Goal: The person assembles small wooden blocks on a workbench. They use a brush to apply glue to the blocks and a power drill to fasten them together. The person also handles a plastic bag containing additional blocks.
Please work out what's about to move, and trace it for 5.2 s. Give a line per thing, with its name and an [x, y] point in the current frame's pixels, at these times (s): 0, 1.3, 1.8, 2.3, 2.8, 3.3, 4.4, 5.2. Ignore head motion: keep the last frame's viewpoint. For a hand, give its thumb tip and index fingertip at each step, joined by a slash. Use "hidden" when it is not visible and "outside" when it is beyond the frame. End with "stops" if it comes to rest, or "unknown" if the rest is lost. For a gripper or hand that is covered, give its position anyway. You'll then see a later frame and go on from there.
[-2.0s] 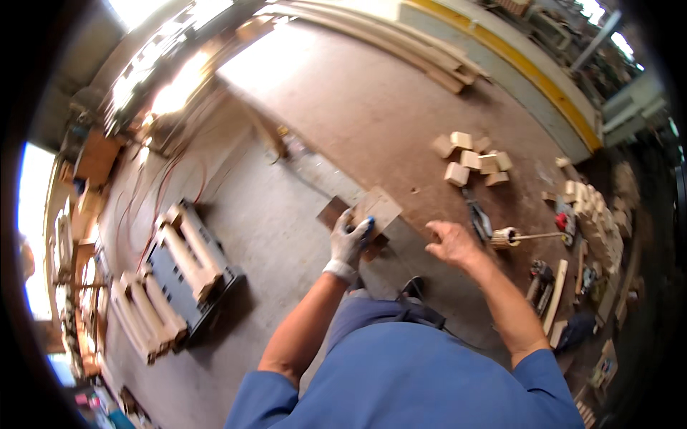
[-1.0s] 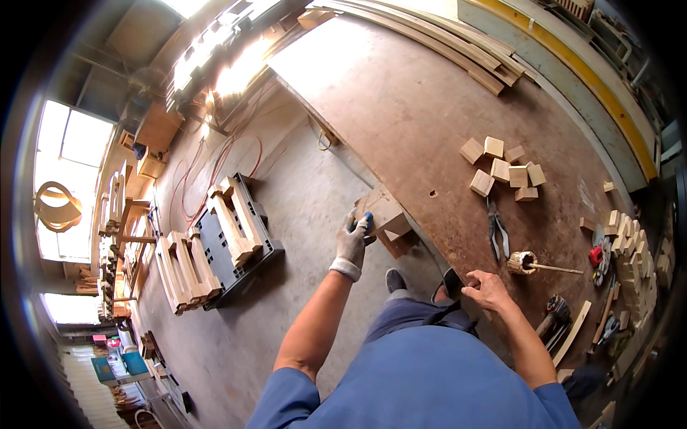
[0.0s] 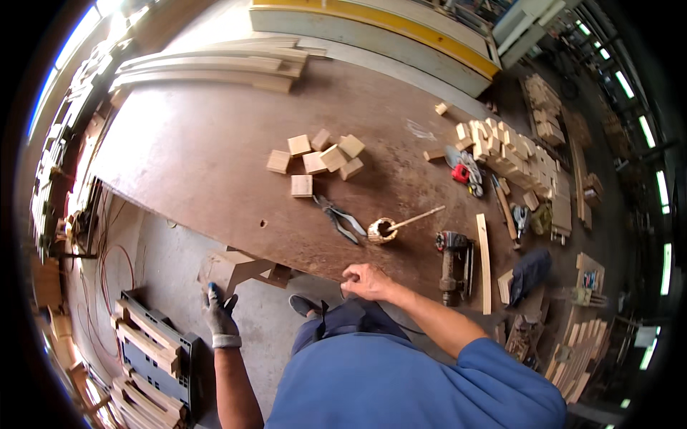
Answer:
long curved wooden strip: [485, 263] [403, 271] [275, 269] [273, 272] [277, 274] [313, 291] [263, 283] [271, 287]
left hand: [210, 287]/[211, 281] [209, 270]/[205, 265] [214, 259]/[216, 255] [216, 255]/[220, 255] [216, 256]/[220, 255] [214, 259]/[217, 258] [217, 269]/[210, 270] [218, 269]/[212, 272]
right hand: [344, 285]/[347, 275] [409, 284]/[401, 268] [255, 256]/[247, 240] [251, 257]/[243, 241] [257, 260]/[247, 242] [297, 274]/[285, 260] [240, 264]/[235, 250] [254, 271]/[244, 253]

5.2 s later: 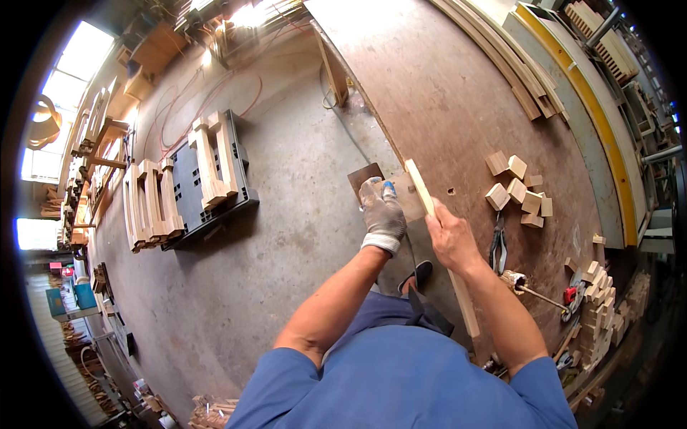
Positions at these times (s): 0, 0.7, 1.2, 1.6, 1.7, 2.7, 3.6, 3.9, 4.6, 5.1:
long curved wooden strip: [447, 249] [496, 366] [527, 366] [549, 350] stops
small square wooden block: [497, 196] [497, 196] [497, 196] [497, 196] [497, 196] [473, 239] [483, 264] [486, 267] [490, 268] [492, 272]
thin wooden glue brush: [542, 297] [542, 297] [542, 297] [542, 297] [542, 297] [542, 297] [544, 303] [543, 308] stops
left hand: [385, 185]/[374, 180] [402, 195]/[364, 164] [390, 215]/[420, 191] [397, 228]/[417, 177] [398, 231]/[416, 178] [470, 259]/[462, 235] [482, 250]/[483, 263] [485, 252]/[491, 264] [489, 253]/[493, 265] [491, 256]/[495, 268]
right hand: [429, 220]/[430, 199] [493, 353]/[500, 351] [529, 358]/[535, 354] [515, 311]/[516, 314] [497, 269]/[503, 264] [482, 256]/[478, 239] [539, 301]/[535, 300] [539, 307]/[534, 305] [543, 319]/[535, 315] [545, 319]/[540, 315]

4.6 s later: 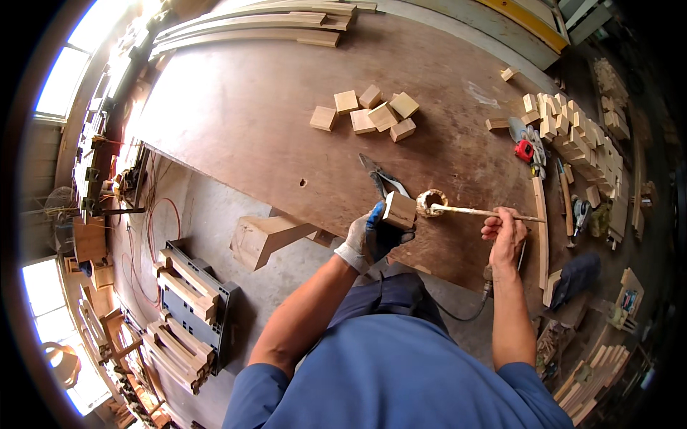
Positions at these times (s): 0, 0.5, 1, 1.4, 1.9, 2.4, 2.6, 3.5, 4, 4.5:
thin wooden glue brush: [487, 213] [470, 219] [467, 214] [469, 214] [466, 226] [455, 236] [460, 239] [453, 240] [450, 249] [461, 232]
right hand: [504, 208]/[494, 210] [495, 215]/[485, 215] [487, 210]/[478, 209] [489, 210]/[480, 210] [481, 229]/[472, 223] [469, 238]/[458, 235] [474, 239]/[463, 236] [465, 241]/[457, 235] [459, 250]/[451, 246] [473, 232]/[463, 228]

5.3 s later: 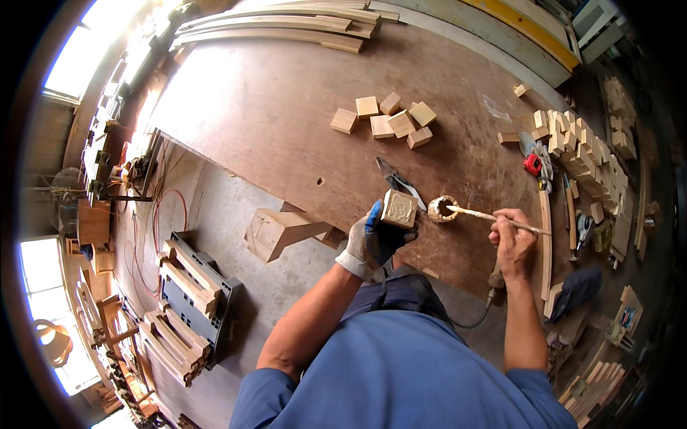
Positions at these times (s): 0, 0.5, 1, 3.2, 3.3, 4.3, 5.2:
small square wooden block: [398, 209] [299, 272] [256, 237] [264, 237] stops
thin wooden glue brush: [498, 219] [470, 202] stops
left hand: [376, 201]/[403, 199] [282, 276]/[289, 246] [271, 247]/[248, 218] [266, 242]/[253, 214] [267, 242]/[253, 214] [273, 247]/[259, 218] [267, 247]/[257, 227]
right hand: [502, 217]/[495, 215] [462, 215]/[465, 224] [340, 269]/[350, 247] [279, 267]/[298, 214] [279, 267]/[298, 214] [278, 267]/[296, 214] [451, 253]/[459, 250]

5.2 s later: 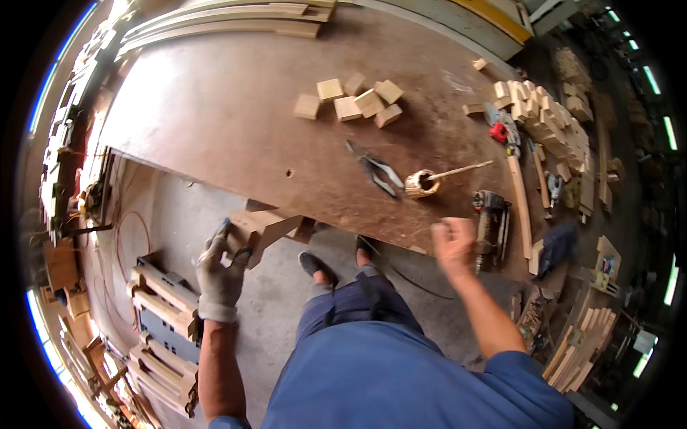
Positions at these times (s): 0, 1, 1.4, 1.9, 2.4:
gray and red pneumatic nail gun: [489, 227] [407, 243] [321, 260] [306, 256] [299, 258]
left hand: [247, 250]/[233, 229] [259, 253]/[233, 221] stops
right hand: [438, 228]/[445, 224] [420, 279]/[420, 262] [338, 282]/[336, 269] [328, 281]/[321, 268] [322, 280]/[308, 267]

